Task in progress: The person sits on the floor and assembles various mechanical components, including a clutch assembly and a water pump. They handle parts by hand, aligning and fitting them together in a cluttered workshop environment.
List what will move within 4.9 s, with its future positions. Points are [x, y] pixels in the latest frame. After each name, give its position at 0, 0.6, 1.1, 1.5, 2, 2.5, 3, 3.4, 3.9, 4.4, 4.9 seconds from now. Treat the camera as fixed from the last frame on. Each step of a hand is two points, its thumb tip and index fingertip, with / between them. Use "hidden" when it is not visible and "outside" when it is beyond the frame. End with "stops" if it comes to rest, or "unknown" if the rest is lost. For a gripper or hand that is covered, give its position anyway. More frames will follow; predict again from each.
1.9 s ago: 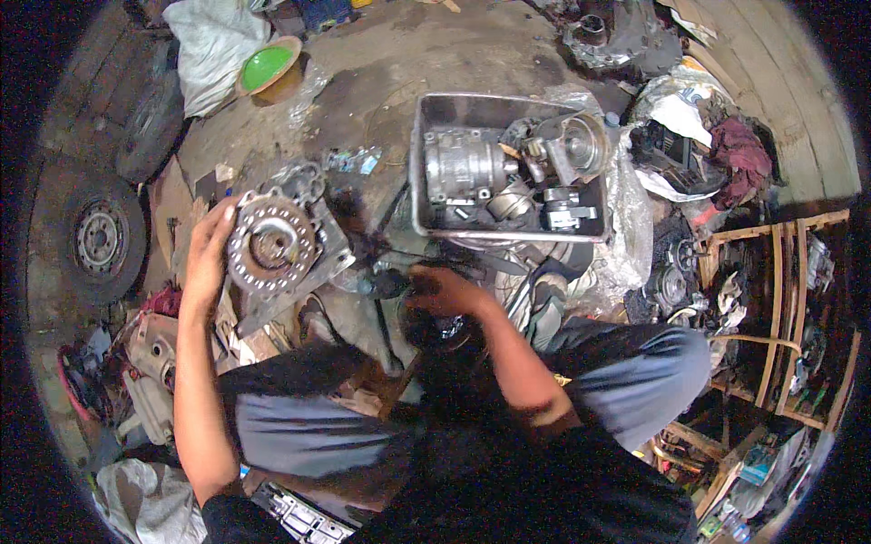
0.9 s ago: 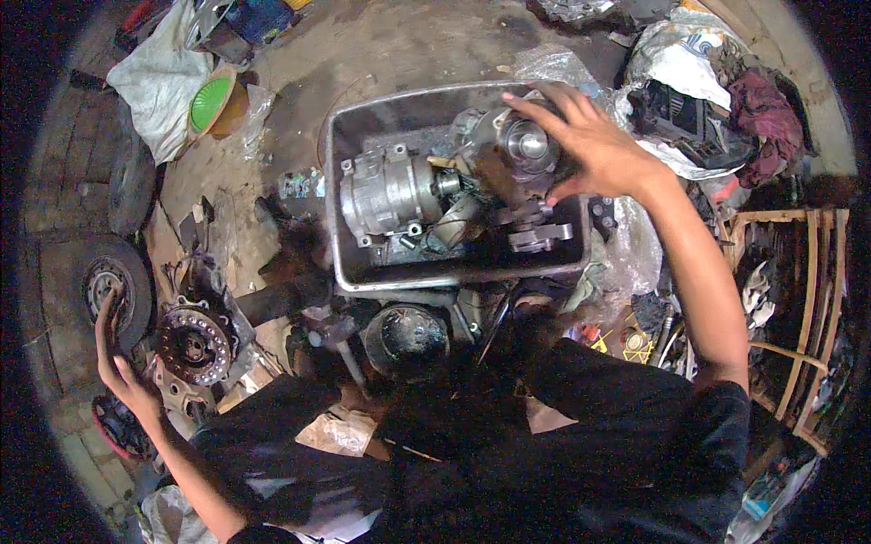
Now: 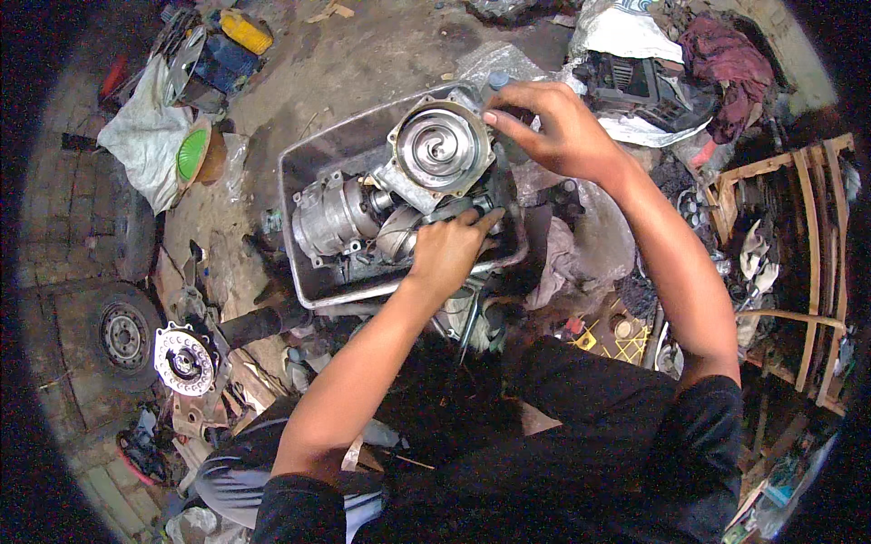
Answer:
small metal pulley assembly: [460, 215] [460, 225] [450, 228] [451, 227] [452, 227] [451, 227] [437, 236] [426, 243] [412, 252] [398, 262] [398, 262]
thin metal pick tool: hidden hidden hidden hidden hidden hidden hidden [291, 317] [181, 371] [201, 341] [209, 352]
left hand: [486, 242]/[493, 217] [449, 233]/[437, 215] [429, 226]/[417, 216] [430, 224]/[415, 215] [436, 223]/[420, 215] [437, 224]/[422, 216] [411, 232]/[406, 220] [286, 320]/[293, 302] [185, 388]/[164, 365] [134, 338]/[148, 322] [166, 324]/[178, 306]
right hand: [492, 121]/[495, 108] [506, 282]/[510, 261] [482, 296]/[506, 256] [487, 290]/[506, 261] [499, 291]/[512, 249] [512, 277]/[506, 255] [501, 243]/[485, 230] [308, 325]/[253, 284] [178, 374]/[197, 365] [201, 346]/[202, 336] [219, 355]/[214, 354]

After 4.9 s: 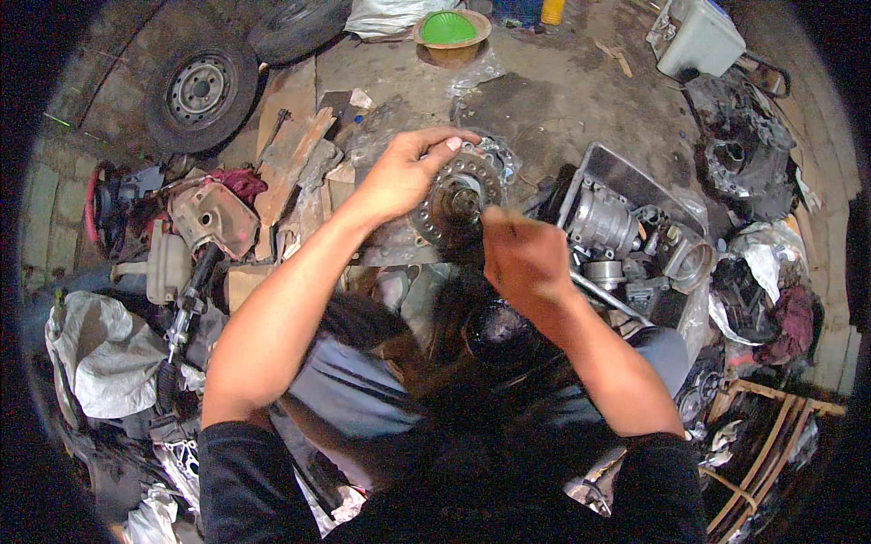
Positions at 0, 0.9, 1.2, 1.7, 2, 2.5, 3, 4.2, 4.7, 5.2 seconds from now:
thin metal pick tool: [480, 215] [500, 200] [496, 202] [488, 201] [493, 206] [493, 204] [491, 211] [476, 198] [483, 190] [479, 199]
right hand: [492, 229]/[492, 224] [503, 203]/[506, 200] [498, 206]/[501, 204] [497, 210]/[502, 209] [499, 214]/[503, 215] [496, 212]/[505, 216] [495, 219]/[504, 221] [485, 204]/[492, 205] [490, 194]/[495, 190] [482, 207]/[486, 203]

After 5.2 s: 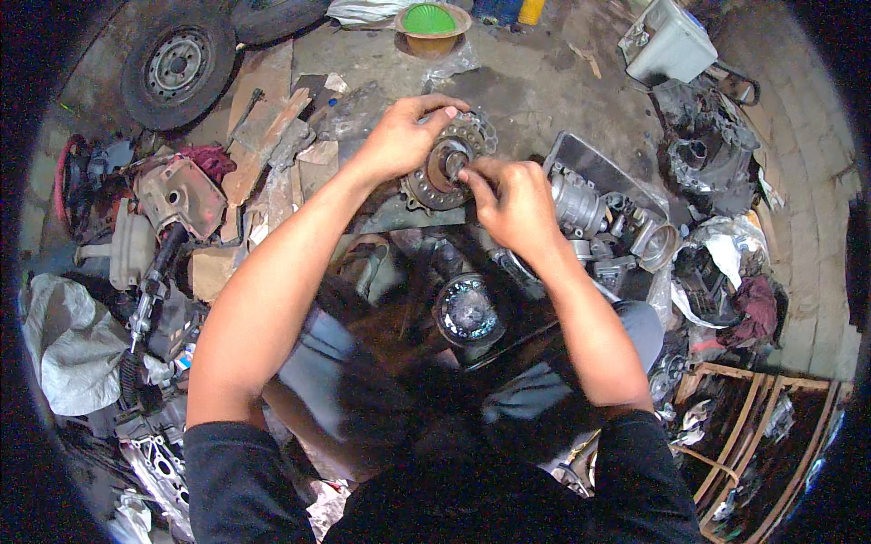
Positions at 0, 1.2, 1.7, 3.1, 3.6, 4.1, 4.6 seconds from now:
thin metal pick tool: [464, 169] [496, 169] [493, 181] [471, 183] [464, 189] [462, 185] [470, 157]
right hand: [468, 175]/[470, 174] [505, 176]/[503, 167] [504, 187]/[510, 186] [480, 192]/[481, 188] [471, 191]/[475, 189] [482, 203]/[473, 186] [479, 190]/[472, 165]

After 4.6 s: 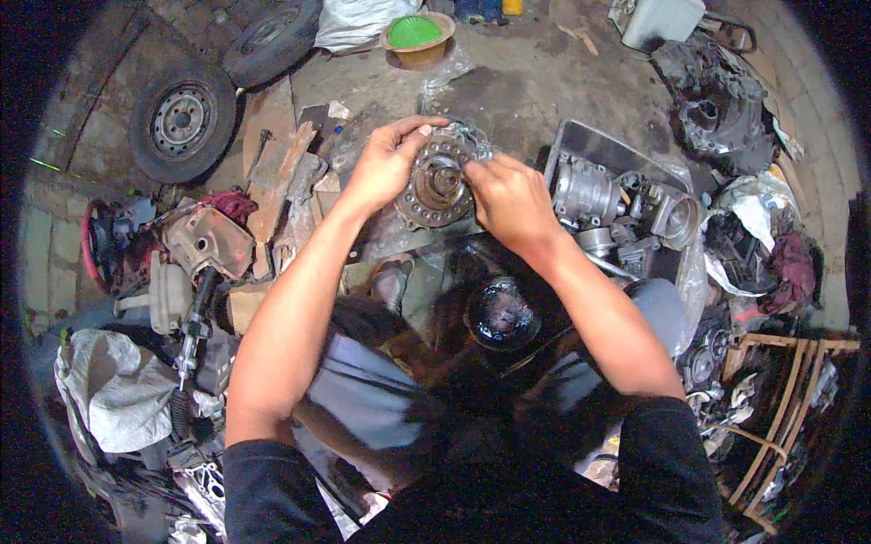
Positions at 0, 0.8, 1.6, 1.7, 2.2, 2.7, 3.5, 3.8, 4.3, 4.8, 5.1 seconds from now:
round compressor housing with perforated ring and shaft: [440, 181] [440, 180] [422, 184] [423, 184] [426, 185] [425, 185] [428, 184] [429, 184] [431, 181] [413, 174] [416, 176]
thin metal pick tool: [465, 166] [458, 203] [478, 180] [484, 180] [455, 188] hidden hidden [483, 197] [507, 202] [512, 211] [517, 214]
left hand: [428, 130]/[446, 126] [428, 130]/[443, 127] [410, 131]/[430, 129] [411, 130]/[431, 128] [422, 130]/[439, 129] [424, 132]/[441, 131] [425, 132]/[442, 130] [429, 133]/[442, 130] [444, 134]/[439, 137] [401, 125]/[401, 123] [422, 132]/[410, 142]
right hand: [481, 197]/[469, 173] [474, 220]/[464, 198] [468, 190]/[470, 171] [460, 190]/[464, 169] [440, 194]/[443, 179] [436, 203]/[427, 190] [445, 218]/[430, 205] [472, 201]/[468, 182] [494, 212]/[482, 191] [498, 219]/[499, 212] [505, 224]/[497, 202]

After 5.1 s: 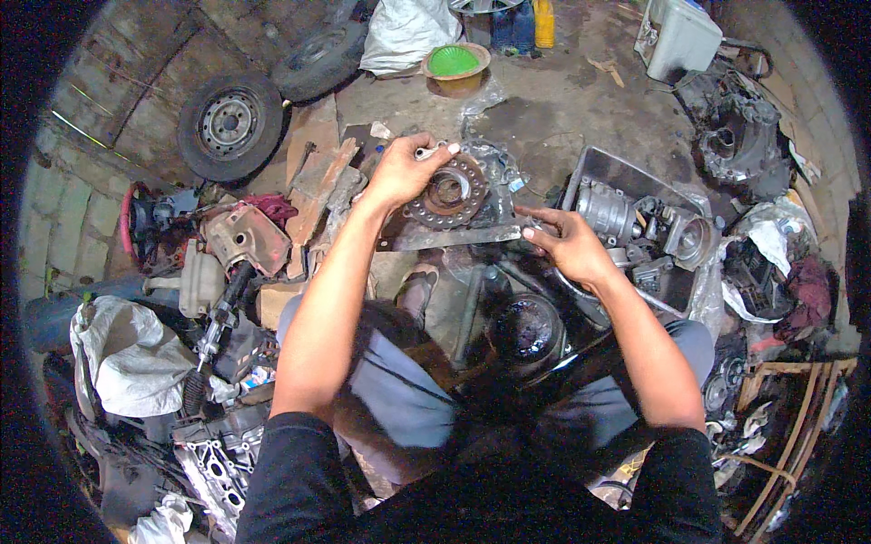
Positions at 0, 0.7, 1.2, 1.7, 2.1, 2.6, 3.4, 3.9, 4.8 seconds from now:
round compressor housing with perforated ring and shaft: [448, 188] [436, 204] [444, 193] [447, 191] [459, 185] [459, 188] [445, 193] stops
thin metal pick tool: [535, 226] [529, 230] [511, 220] [475, 191] [479, 188] [475, 193] [498, 190] [480, 197] [461, 198]
left hand: [454, 149]/[444, 158] [440, 191]/[429, 175] [445, 160]/[425, 163] [455, 149]/[445, 158] [468, 142]/[453, 151] [467, 147]/[444, 147] [452, 215]/[450, 175] [451, 207]/[455, 178] [430, 216]/[451, 177]
right hand: [524, 234]/[518, 216] [525, 236]/[524, 233] [512, 227]/[515, 227] [484, 200]/[484, 190] [494, 203]/[485, 190] [483, 212]/[482, 203] [502, 191]/[503, 188] [485, 200]/[486, 195] [469, 221]/[470, 209]

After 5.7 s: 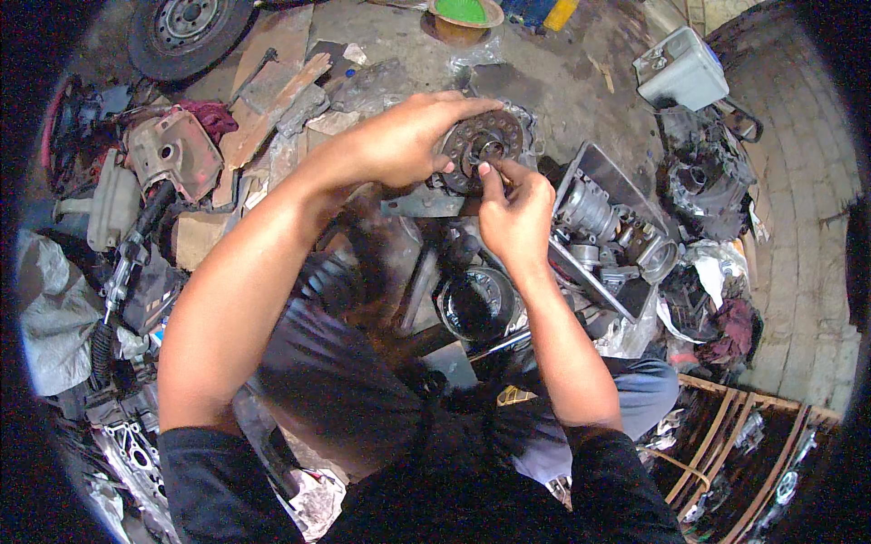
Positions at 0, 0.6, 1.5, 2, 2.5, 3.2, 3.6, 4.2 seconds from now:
thin metal pick tool: [490, 167] [479, 171] [490, 173] [505, 177] [482, 174] [538, 181] [501, 171] [502, 172]
left hand: [448, 166]/[500, 104] [446, 164]/[496, 106] [440, 168]/[496, 106] [434, 161]/[498, 104] [452, 145]/[497, 105] [448, 146]/[495, 107] [448, 145]/[494, 107] [462, 133]/[495, 106]
right hand: [487, 168]/[484, 175] [483, 173]/[481, 174] [494, 178]/[495, 172] [505, 187]/[510, 187] [488, 185]/[490, 185] [532, 190]/[546, 168] [504, 218]/[512, 164] [501, 208]/[506, 171]

